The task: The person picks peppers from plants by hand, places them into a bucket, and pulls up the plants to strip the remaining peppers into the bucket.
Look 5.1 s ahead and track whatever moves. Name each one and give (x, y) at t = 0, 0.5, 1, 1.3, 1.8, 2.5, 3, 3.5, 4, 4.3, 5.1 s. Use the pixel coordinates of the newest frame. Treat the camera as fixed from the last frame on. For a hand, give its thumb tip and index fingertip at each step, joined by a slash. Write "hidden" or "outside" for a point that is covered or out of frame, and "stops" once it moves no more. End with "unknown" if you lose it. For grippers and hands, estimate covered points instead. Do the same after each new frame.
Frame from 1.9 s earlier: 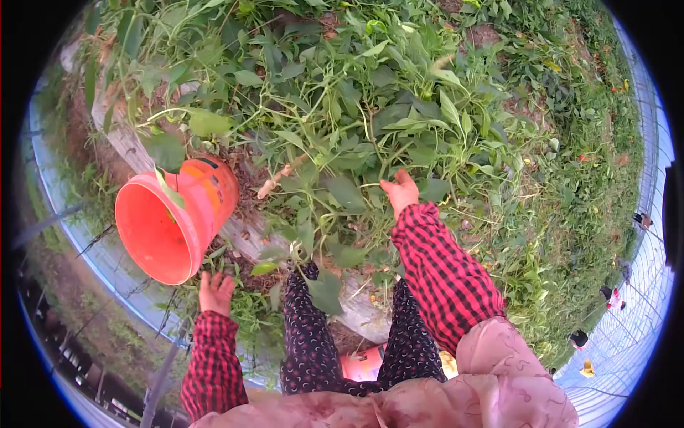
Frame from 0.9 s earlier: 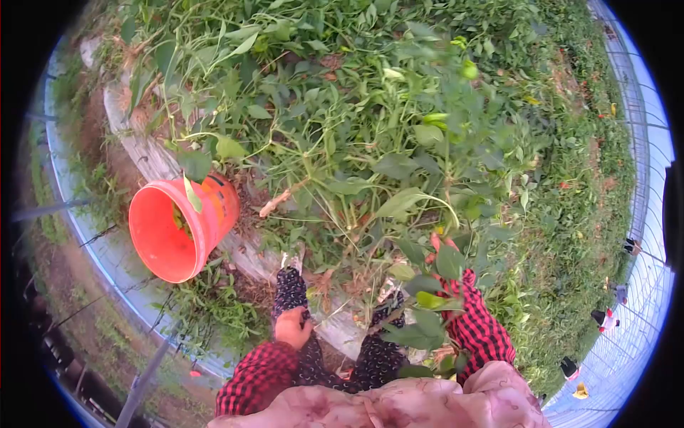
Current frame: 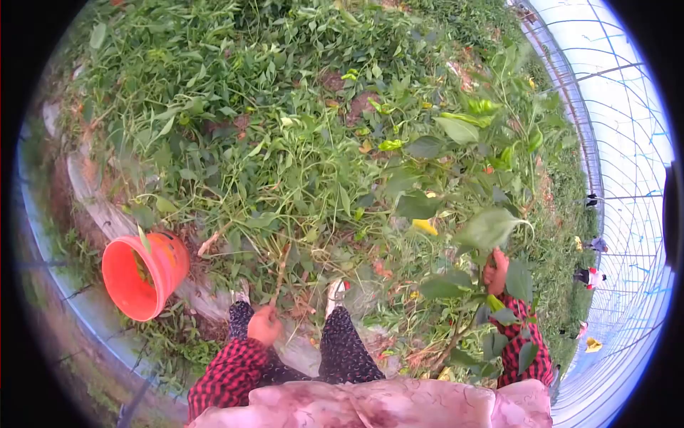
broad-leaved pepper plant: (470, 203) (541, 249) (536, 279) (532, 272) (513, 285) (496, 256) (381, 295) (411, 288) (426, 284) (494, 245) (544, 269)
large bunch of green peppers: hidden hidden hidden hidden (207, 110) hidden hidden hidden hidden (441, 246) (526, 389)
left hand: (277, 321)/(273, 312) (350, 228)/(341, 183) (399, 191)/(381, 135) (322, 149)/(313, 128) (231, 161)/(232, 150) (357, 345)/(321, 353) (384, 234)/(390, 211) (324, 143)/(346, 133) (325, 145)/(326, 138) (428, 297)/(437, 284) (502, 424)/(524, 405)
right hand: (498, 248)/(495, 265) (549, 336)/(536, 354) (549, 354)/(532, 370) (552, 355)/(538, 374) (544, 350)/(535, 372) (499, 362)/(486, 362) (429, 382)/(430, 366) (434, 372)/(430, 368) (466, 336)/(460, 329) (512, 300)/(500, 303) (550, 306)/(539, 313)

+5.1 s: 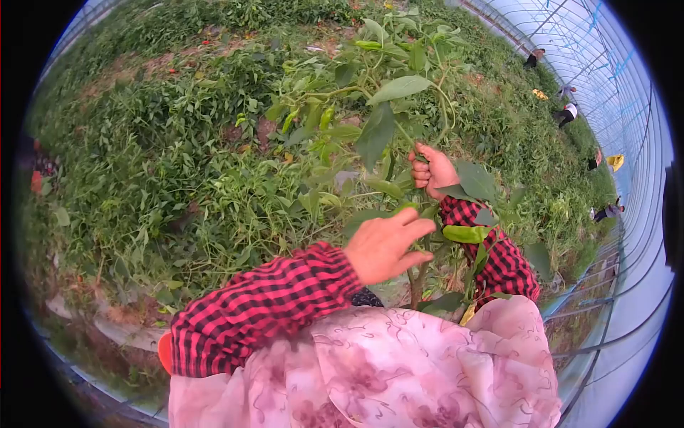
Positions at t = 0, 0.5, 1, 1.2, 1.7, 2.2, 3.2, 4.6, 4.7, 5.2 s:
broad-leaved pepper plant: (390, 128) (349, 126) (334, 131) (335, 141) (334, 135) (295, 165) (318, 186) (488, 168) (492, 169) (481, 156)
large bunch of green peppers: (406, 212) (415, 191) hidden hidden hidden hidden hidden (256, 303) (257, 303) (272, 257)
left hand: (423, 257)/(428, 227) (427, 236)/(427, 223) (365, 171)/(355, 169) (312, 159)/(302, 160) (283, 173)/(266, 164) (255, 198)/(243, 195) (216, 236)/(210, 237) (258, 283)/(249, 284) (259, 285)/(250, 285) (268, 238)/(265, 240)
right hand: (420, 145)/(415, 157) (399, 151)/(395, 165) (401, 180)/(377, 179) (384, 197)/(378, 199) (389, 208)/(379, 221) (356, 240)/(356, 246) (354, 251)/(351, 258) (504, 203)/(498, 209) (505, 203)/(500, 210) (517, 204)/(510, 211)

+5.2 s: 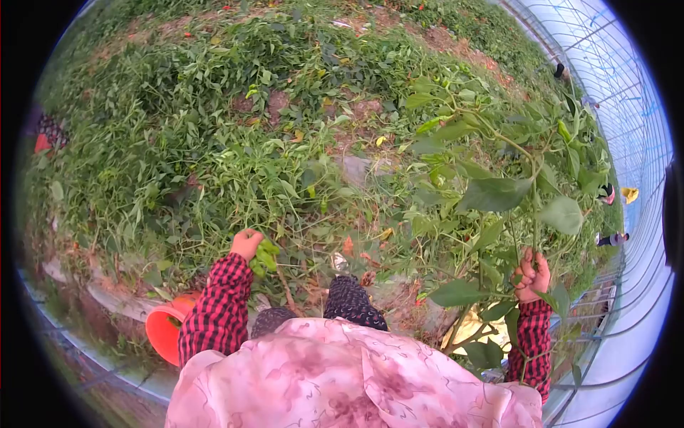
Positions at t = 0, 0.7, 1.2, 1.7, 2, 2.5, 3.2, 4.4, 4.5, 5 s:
broad-leaved pepper plant: (513, 187) (465, 141) (457, 161) (442, 190) (422, 196) (376, 196) (343, 188) (308, 195) (309, 190) (294, 184)
large bunch of green peppers: (264, 257) (334, 184) (328, 188) (292, 197) (254, 227) (256, 252) (260, 293) (327, 294) (327, 295) (330, 287)
left hand: (261, 236)/(258, 237) (331, 163)/(316, 152) (326, 162)/(329, 164) (302, 163)/(301, 154) (264, 209)/(265, 192) (210, 219)/(209, 217) (279, 275)/(290, 263) (351, 290)/(352, 283) (348, 293)/(351, 285) (343, 284)/(348, 275)
right hand: (539, 252)/(530, 258) (535, 265)/(519, 277) (515, 298)/(504, 312) (478, 287)/(465, 275) (468, 298)/(459, 297) (432, 307)/(424, 307) (369, 271)/(366, 259) (344, 261)/(344, 259) (343, 251)/(342, 253) (329, 265)/(324, 268)

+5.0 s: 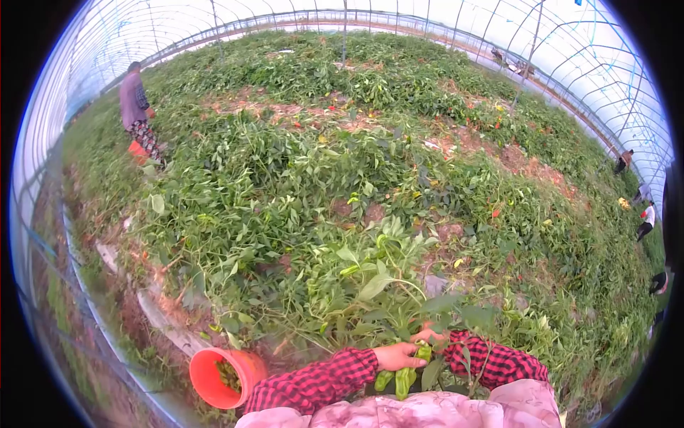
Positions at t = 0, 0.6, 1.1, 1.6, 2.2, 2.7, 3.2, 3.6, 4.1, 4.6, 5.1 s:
broad-leaved pepper plant: (401, 287) (403, 293) (392, 290) (386, 294) (350, 303) (359, 308) (409, 315) (440, 317) (465, 364) (475, 388) (513, 351)
large bunch of green peppers: (403, 373) (391, 376) (392, 382) (390, 388) (227, 389) (226, 371) (226, 371) (226, 371) hidden hidden hidden
left hand: (424, 363)/(427, 360) (409, 356)/(410, 354) (401, 364)/(408, 362) (379, 373)/(392, 365) (206, 390)/(213, 386) (215, 363)/(219, 366) (265, 328)/(262, 323) (372, 294)/(374, 276) (419, 369)/(426, 362) (460, 385)/(469, 381) (412, 342)/(408, 341)
right hand: (414, 351)/(408, 353) (405, 335)/(413, 319) (399, 329)/(407, 314) (398, 323)/(402, 314) (372, 342)/(372, 329) (398, 343)/(385, 335) (445, 343)/(442, 341) (449, 356)/(446, 353) (462, 405)/(457, 398) outside (517, 409)/(518, 402)

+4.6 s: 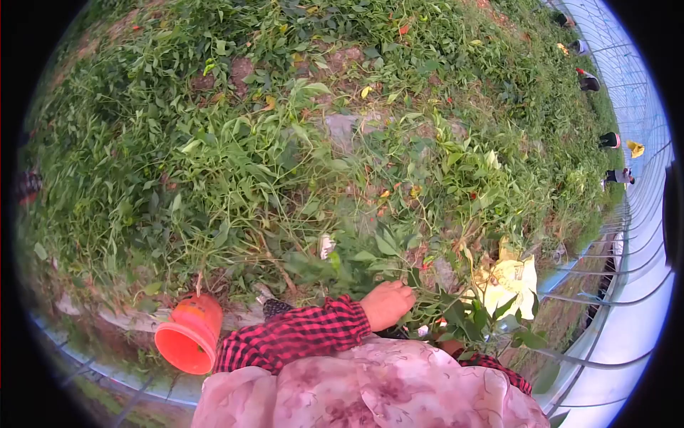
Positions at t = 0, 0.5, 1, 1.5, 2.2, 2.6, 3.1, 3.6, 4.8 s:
broad-leaved pepper plant: (422, 284) (465, 225) (470, 199) (392, 165) hidden hidden hidden hidden hidden
small bunch of green peppers: hidden hidden hidden (279, 317) (282, 307) (275, 310) (265, 314) (256, 318) (222, 326)
small leafy pepper branch: hidden hidden hidden (318, 175) (319, 179) (323, 269) (289, 260) hidden hidden
tall forked pepper plant: (246, 193) (246, 193) (246, 193) (246, 193) (246, 193) (246, 193) (246, 193) (246, 193) (284, 101)
left hand: (395, 308)/(407, 300) (316, 243)/(310, 242) (309, 285)/(308, 284) (283, 302)/(280, 300) (285, 291)/(284, 289) (297, 284)/(301, 286) (291, 272)/(293, 279) (250, 299)/(262, 303) (215, 306)/(219, 309)
right hand: (433, 349)/(429, 339) (482, 300)/(482, 292) (494, 238)/(499, 228) (303, 190)/(308, 191) (310, 218)/(310, 218) (300, 294)/(301, 302) (279, 292)/(280, 299) (232, 249)/(238, 245) (273, 178)/(274, 172)

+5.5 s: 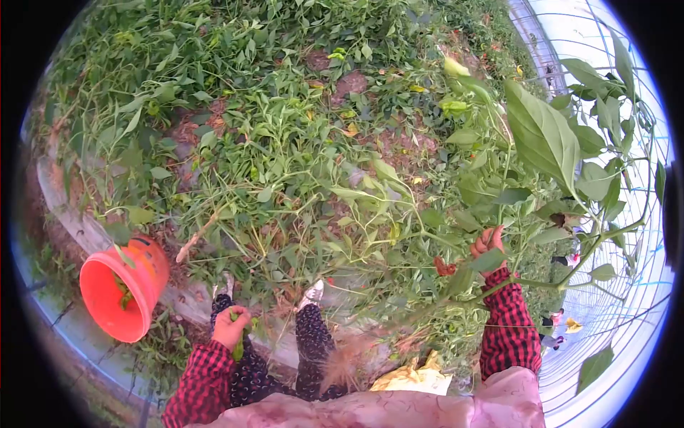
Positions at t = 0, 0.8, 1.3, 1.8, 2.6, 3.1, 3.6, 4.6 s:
small bunch of green peppers: (238, 340) (260, 333) (262, 337) (274, 340) (210, 291) (311, 344) (228, 357) (113, 342)
tall forked pepper plant: (529, 209) (534, 241) (550, 252) (480, 253) hidden hidden hidden hidden
pepper plant with pale woody stem: (240, 193) (240, 193) (240, 193) (240, 193) (235, 208) (265, 210) (340, 222) (388, 253)
left hand: (248, 315)/(247, 315) (271, 313)/(272, 309) (273, 316)/(271, 315) (288, 320)/(281, 323) (218, 268)/(214, 261) (309, 310)/(305, 299) (237, 326)/(232, 328) (95, 346)/(101, 340)
right hand: (505, 225)/(488, 237) (522, 245)/(514, 263) (541, 281)/(531, 292) (478, 302)/(481, 301) (256, 273)/(256, 272) (282, 251)/(304, 227) (395, 293)/(408, 270) (468, 424)/(472, 418)

